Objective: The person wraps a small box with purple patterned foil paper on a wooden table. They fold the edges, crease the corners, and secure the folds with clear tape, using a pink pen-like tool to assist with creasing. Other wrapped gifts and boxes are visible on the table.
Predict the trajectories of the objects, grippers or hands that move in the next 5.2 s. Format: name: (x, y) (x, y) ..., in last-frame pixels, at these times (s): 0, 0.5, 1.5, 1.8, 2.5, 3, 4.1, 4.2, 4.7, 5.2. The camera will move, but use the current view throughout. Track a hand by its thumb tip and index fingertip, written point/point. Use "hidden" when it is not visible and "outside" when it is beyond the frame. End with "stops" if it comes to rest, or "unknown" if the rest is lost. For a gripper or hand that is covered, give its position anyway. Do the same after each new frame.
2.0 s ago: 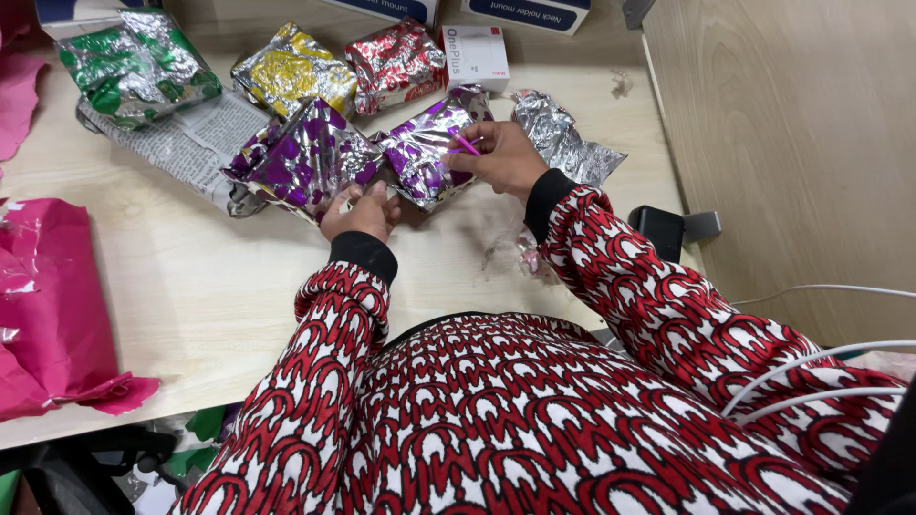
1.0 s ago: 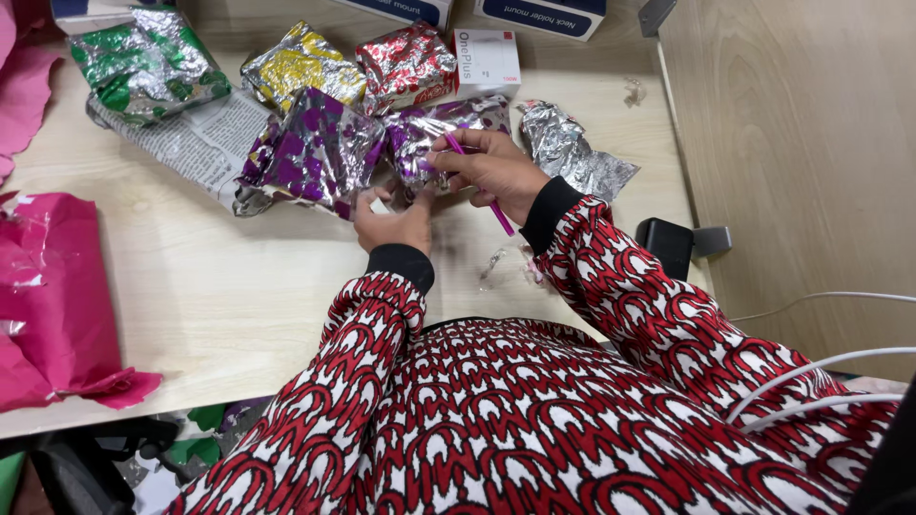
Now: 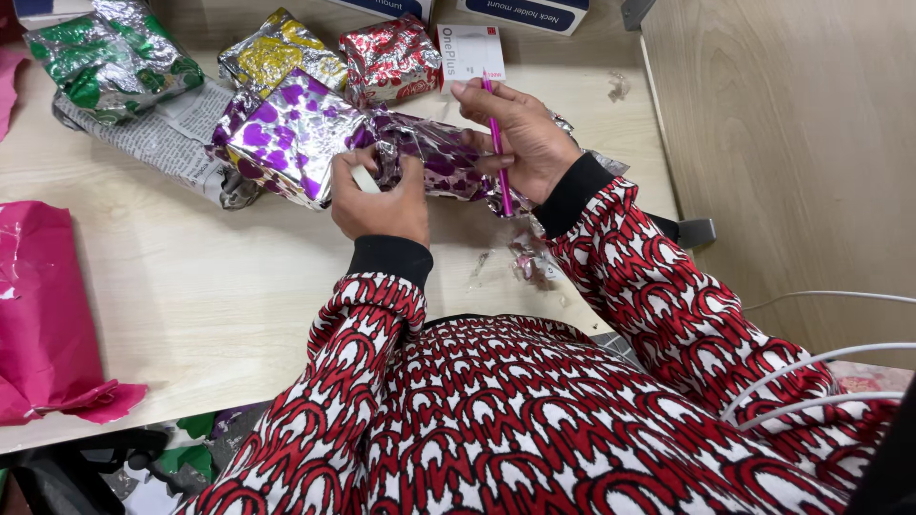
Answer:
flat box in purple patterned foil: (447, 162) (439, 169) (453, 168) (454, 167) (456, 168) (460, 167) (448, 163) (450, 166) (470, 175) (470, 175)
square purple foil gift: (293, 137) (302, 139) (316, 143) stops
pink pen-like tool: (498, 147) (450, 146) (466, 183) (471, 183) (462, 169) (463, 175) (472, 162) (466, 163) (445, 171) (464, 154)
small roll of clear tape: (365, 180) (373, 195) (372, 196) (367, 198) (356, 210) (354, 231) (382, 215) (378, 219) (408, 199) (425, 183)
left hand: (405, 158)/(375, 173) (415, 170)/(383, 184) (404, 175)/(388, 186) (399, 173)/(390, 180) (397, 192)/(376, 200) (394, 215)/(372, 219) (405, 196)/(392, 214) (403, 199)/(391, 216) (429, 202)/(407, 188) (451, 180)/(425, 174)
right hand: (464, 95)/(467, 97) (413, 159)/(426, 149) (419, 169)/(423, 155) (421, 175)/(423, 162) (432, 185)/(434, 169) (428, 192)/(443, 178) (435, 195)/(461, 180) (436, 197)/(461, 181) (407, 190)/(407, 177) (432, 165)/(438, 161)

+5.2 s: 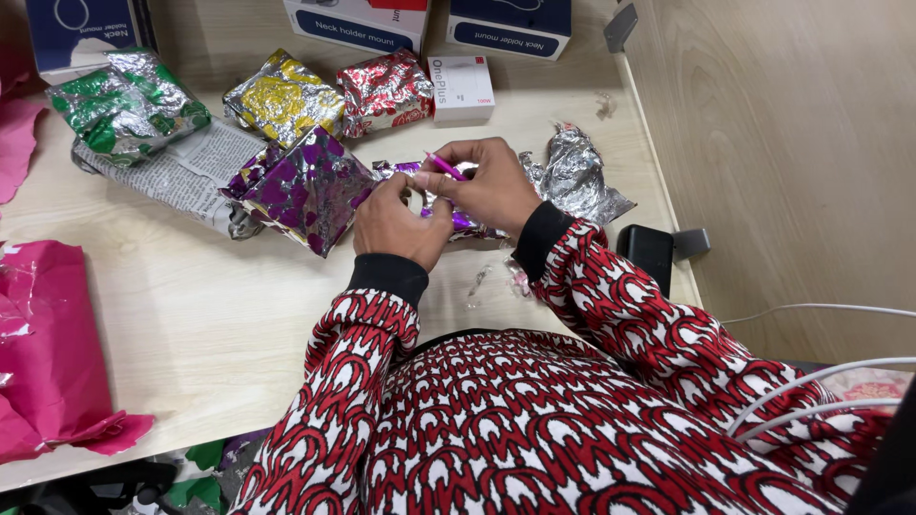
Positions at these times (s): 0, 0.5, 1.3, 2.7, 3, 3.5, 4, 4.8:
pink pen-like tool: (452, 172) (501, 136) (518, 146) (500, 175) (503, 175) (494, 176) hidden hidden
small roll of clear tape: (415, 202) (444, 181) (411, 190) (400, 184) (400, 186) (403, 193) (397, 207) (387, 201)
left hand: (441, 197)/(415, 193) (456, 175)/(466, 167) (442, 169)/(429, 179) (430, 168)/(419, 174) (427, 171)/(416, 176) (420, 186)/(412, 186) (412, 202)/(411, 196) (400, 194)/(395, 197)
right hand: (421, 183)/(427, 180) (463, 140)/(464, 137) (473, 126)/(476, 132) (483, 126)/(476, 118) (488, 125)/(483, 117) (456, 125)/(431, 124) (420, 200)/(405, 195) (442, 193)/(441, 196)

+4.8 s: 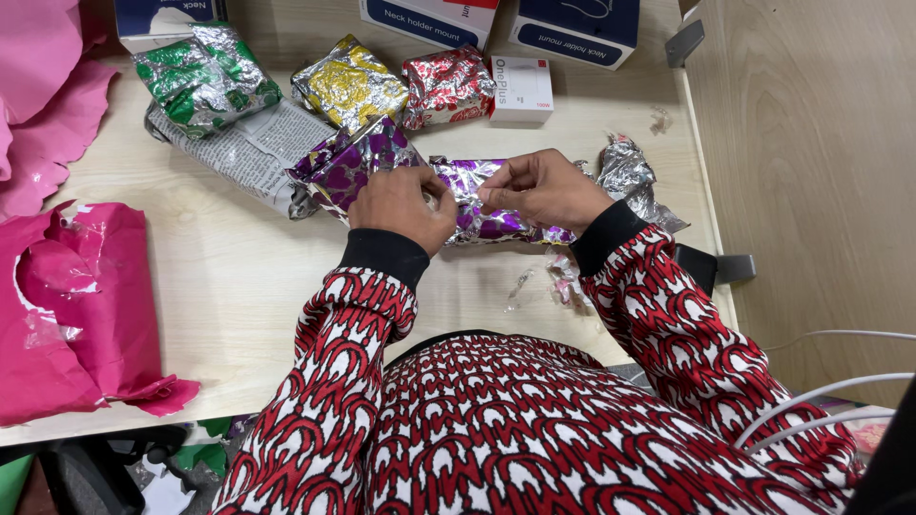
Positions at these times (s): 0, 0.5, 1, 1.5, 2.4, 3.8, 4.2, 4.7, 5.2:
small roll of clear tape: (431, 200) (422, 195) (450, 209) (449, 208) (455, 225) (457, 222) (444, 229) (431, 231) (446, 231)
left hand: (445, 194)/(439, 197) (433, 189)/(430, 191) (468, 208)/(460, 203) (470, 205)/(459, 203) (467, 179)/(483, 192) (474, 193)/(478, 191) (456, 190)/(470, 183) (446, 189)/(462, 195) (462, 193)/(472, 205)
right hand: (485, 198)/(482, 200) (493, 215)/(470, 187) (482, 208)/(476, 211) (484, 211)/(491, 211) (502, 160)/(492, 181) (505, 165)/(472, 171) (491, 166)/(479, 194) (486, 158)/(451, 170) (485, 158)/(464, 175)

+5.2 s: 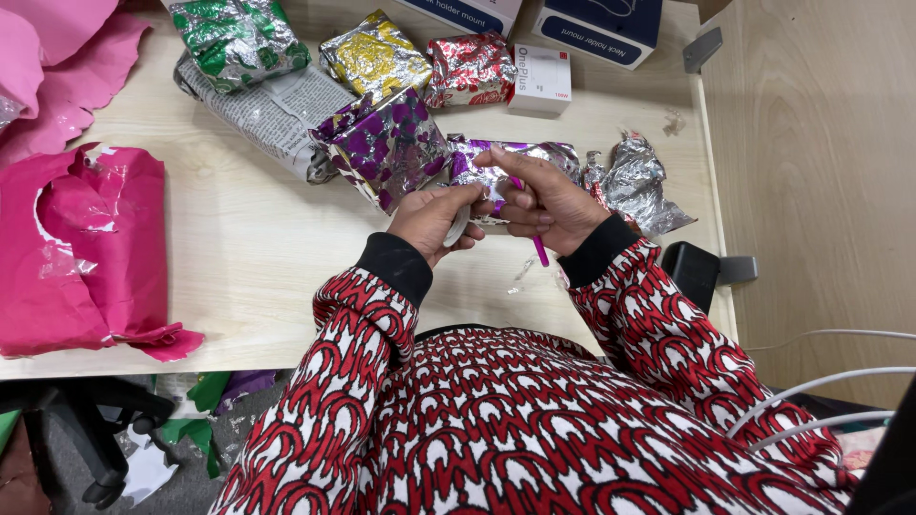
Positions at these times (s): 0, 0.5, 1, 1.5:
pink pen-like tool: (530, 219) (531, 211) (538, 212) (538, 200)
small roll of clear tape: (457, 223) (450, 214) (444, 200) (449, 184)
left hand: (476, 186)/(485, 198) (469, 170)/(478, 176) (452, 155)/(461, 163) (474, 170)/(470, 171)
right hand: (503, 151)/(480, 167) (495, 164)/(494, 173) (545, 145)/(488, 145) (491, 157)/(490, 171)

